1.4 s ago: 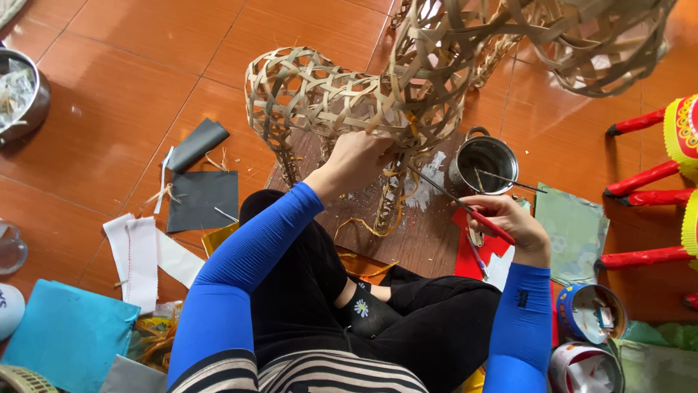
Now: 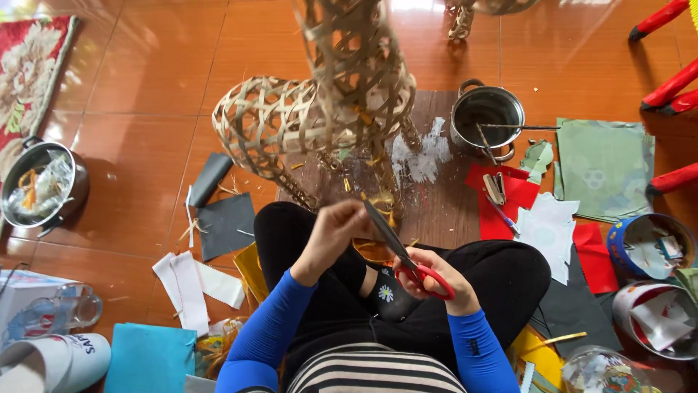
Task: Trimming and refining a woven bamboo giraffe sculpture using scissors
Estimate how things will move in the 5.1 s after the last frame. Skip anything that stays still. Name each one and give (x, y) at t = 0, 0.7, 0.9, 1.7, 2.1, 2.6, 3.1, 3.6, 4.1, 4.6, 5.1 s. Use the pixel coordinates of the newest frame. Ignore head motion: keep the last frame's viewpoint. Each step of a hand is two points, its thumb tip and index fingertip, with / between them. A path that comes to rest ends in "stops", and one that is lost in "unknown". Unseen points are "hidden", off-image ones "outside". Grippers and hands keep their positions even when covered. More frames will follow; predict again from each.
red-handled scissors: (406, 258) (418, 272) (419, 268) (470, 191) (469, 180) (472, 181) (473, 203) (459, 217) (458, 227) (473, 228) (468, 225)
woven bamboo giraffe sculpture: (344, 98) (344, 98) (344, 98) (351, 101) (350, 111) (363, 112) (374, 115) (385, 118) (381, 113) (384, 112) (395, 109)
left hand: (369, 211)/(379, 212) (352, 207)/(356, 211) (352, 204)/(355, 206) (372, 170)/(366, 147) (368, 180)/(368, 170) (366, 187)/(369, 185) (374, 181)/(374, 184) (387, 179)/(387, 178) (383, 177)/(382, 176) (386, 176)/(378, 177) (391, 176)/(388, 167)
right hand: (434, 283)/(396, 268) (400, 289)/(403, 259) (403, 285)/(405, 258) (467, 216)/(464, 184) (477, 203)/(464, 176) (494, 190)/(465, 177) (486, 226)/(475, 213) (462, 240)/(448, 224) (454, 249)/(446, 231) (476, 239)/(466, 236) (464, 237)/(455, 230)

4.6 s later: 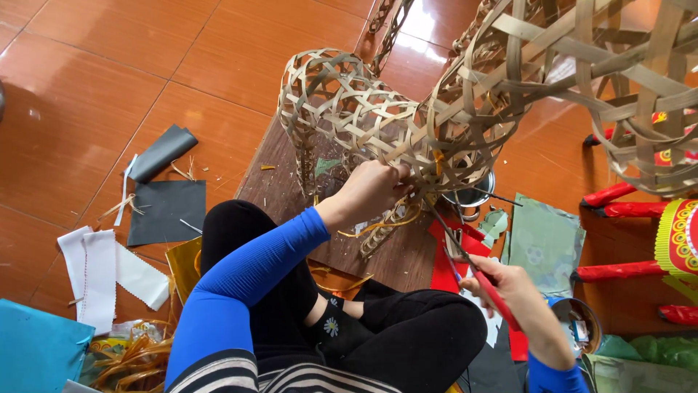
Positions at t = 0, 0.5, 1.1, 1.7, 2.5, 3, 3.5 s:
red-handled scissors: (469, 262) (472, 258) (473, 245) (461, 234) (471, 229) (478, 230) (482, 244)
woven bamboo giraffe sculpture: (434, 126) (435, 126) (441, 127) (423, 117) (432, 110) (436, 113) (439, 106)
left hand: (409, 188)/(399, 187) (405, 190)/(403, 181) (403, 186)/(410, 178) (401, 187)/(397, 177) (395, 156)/(391, 161) (400, 155)/(391, 165) (406, 148)/(392, 157)
right hand: (471, 273)/(459, 267) (467, 269)/(455, 260) (463, 257)/(458, 255) (454, 248)/(450, 246) (462, 245)/(454, 235) (471, 248)/(462, 242) (492, 272)/(466, 248)

